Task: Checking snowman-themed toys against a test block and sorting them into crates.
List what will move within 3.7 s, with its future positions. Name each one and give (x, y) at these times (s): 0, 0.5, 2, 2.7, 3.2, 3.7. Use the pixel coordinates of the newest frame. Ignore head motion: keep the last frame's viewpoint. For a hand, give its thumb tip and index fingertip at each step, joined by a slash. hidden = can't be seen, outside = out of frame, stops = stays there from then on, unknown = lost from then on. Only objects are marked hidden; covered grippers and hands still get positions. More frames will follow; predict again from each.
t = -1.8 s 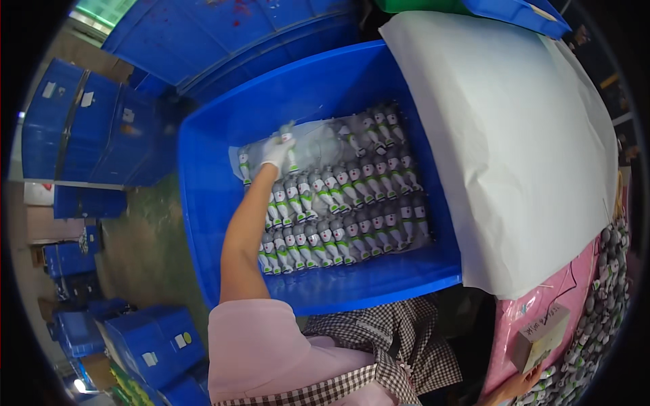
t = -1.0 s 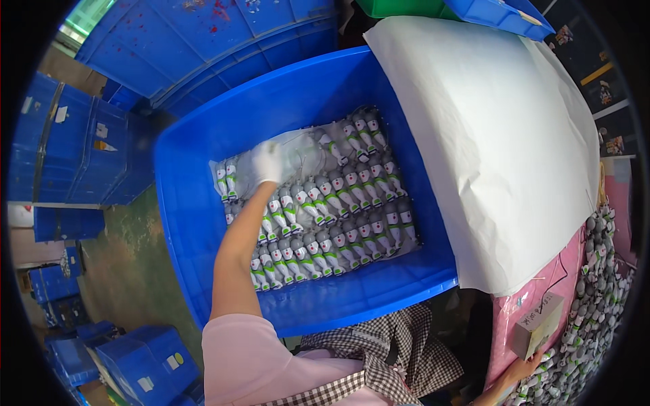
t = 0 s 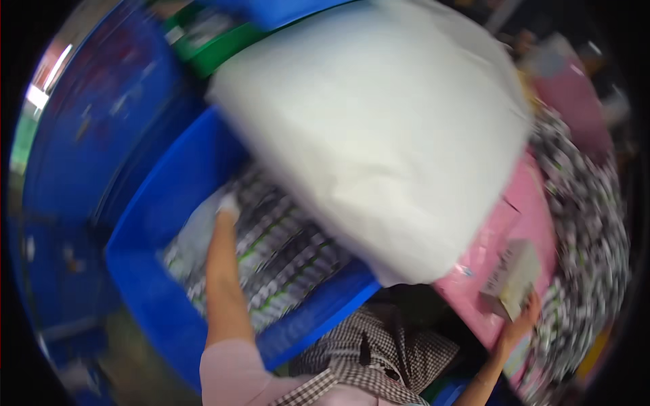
white and green toy with grey ball end: hidden (571, 192) (518, 297) (469, 337) (486, 308) (488, 308)
left hand: (236, 199)/(237, 184) (245, 196)/(238, 181) (529, 269)/(531, 267) (485, 339)/(478, 326) (515, 309)/(504, 302) (514, 308)/(506, 303)
right hand: (521, 298)/(531, 290) (560, 198)/(568, 192) (493, 336)/(510, 325) (528, 298)/(523, 290) (515, 286)/(507, 292) (524, 282)/(515, 283)

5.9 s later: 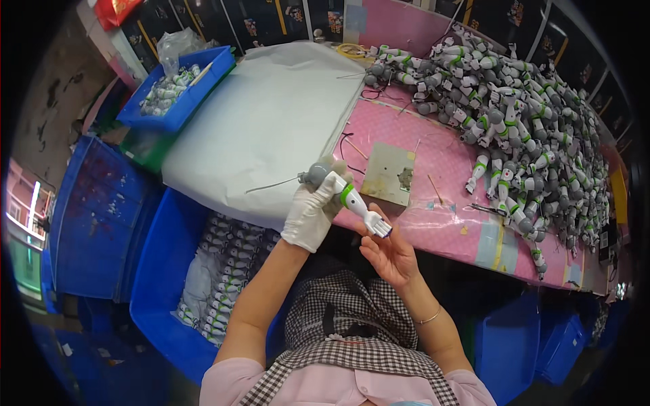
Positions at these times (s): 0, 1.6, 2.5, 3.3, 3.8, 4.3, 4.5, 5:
white and green toy with grey ball end: (344, 193) (366, 212) (376, 212) stops
thin wooden stick: (435, 189) (387, 200) (394, 205) stops
left hand: (329, 175)/(329, 157) (351, 186)/(378, 195) (359, 179)/(389, 197) stops
right hand: (392, 224)/(367, 212) (388, 207)/(388, 200) (404, 211)/(401, 205) stops

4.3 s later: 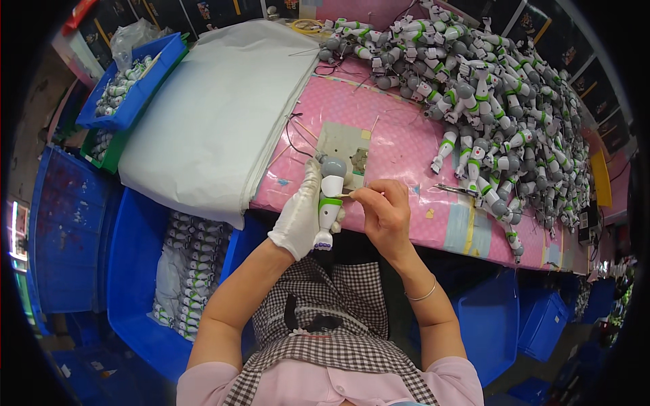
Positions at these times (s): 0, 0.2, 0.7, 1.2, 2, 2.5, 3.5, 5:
white and green toy with grey ball end: (330, 200) (330, 200) (331, 199) (332, 200) (333, 201) (339, 192) (312, 199) (328, 203)
thin wooden stick: (349, 195) (349, 195) (348, 195) (348, 195) (347, 196) (352, 171) (396, 177) hidden

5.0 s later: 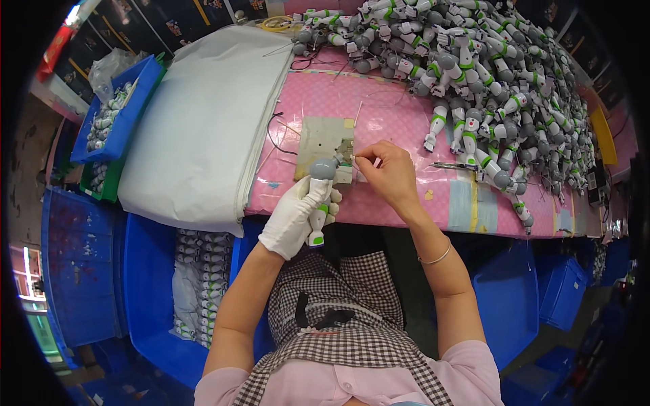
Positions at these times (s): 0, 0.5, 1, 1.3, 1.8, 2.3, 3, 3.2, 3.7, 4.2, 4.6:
white and green toy with grey ball end: (320, 200) (316, 195) (177, 281) (192, 273) hidden hidden hidden hidden hidden hidden hidden
white and green toy with grey ball end: hidden hidden hidden hidden (334, 38) (331, 29) (326, 158) (323, 157) (299, 155) (317, 133) (315, 134)
thin wooden stick: hidden hidden hidden hidden (396, 168) (396, 168) (396, 168) (396, 168) (390, 163) (328, 140) (325, 142)
left hand: (326, 179)/(334, 184) (324, 172)/(334, 178) (165, 270)/(168, 272) (192, 267)/(193, 266) (182, 267)/(185, 274) (168, 215)/(165, 207) (302, 145)/(315, 126) (320, 153)/(318, 133) (282, 135)/(289, 127) (303, 111)/(311, 108) (302, 114)/(308, 111)
right hand: (361, 157)/(363, 154) (362, 156)/(365, 157) (401, 130)/(397, 114) (434, 138)/(433, 128) (353, 49)/(352, 37) (328, 38)/(327, 19) (385, 200)/(357, 171) (367, 197)/(354, 171) (403, 157)/(408, 152) (333, 144)/(332, 138) (331, 147)/(330, 142)

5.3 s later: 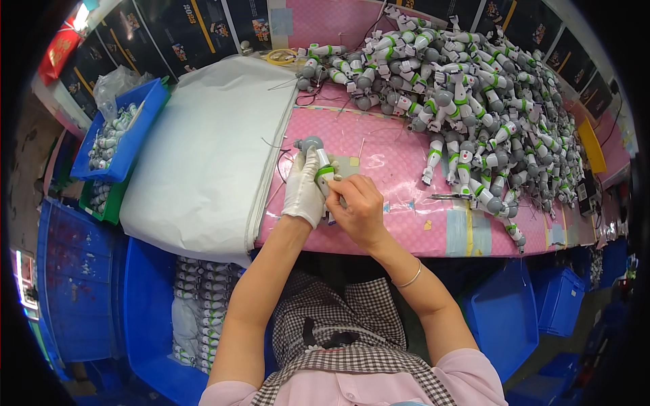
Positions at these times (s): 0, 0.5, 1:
thin wooden stick: (328, 183) (328, 178) (389, 167)
right hand: (337, 188)/(334, 182) (337, 186)/(336, 179) (389, 168)/(389, 162)

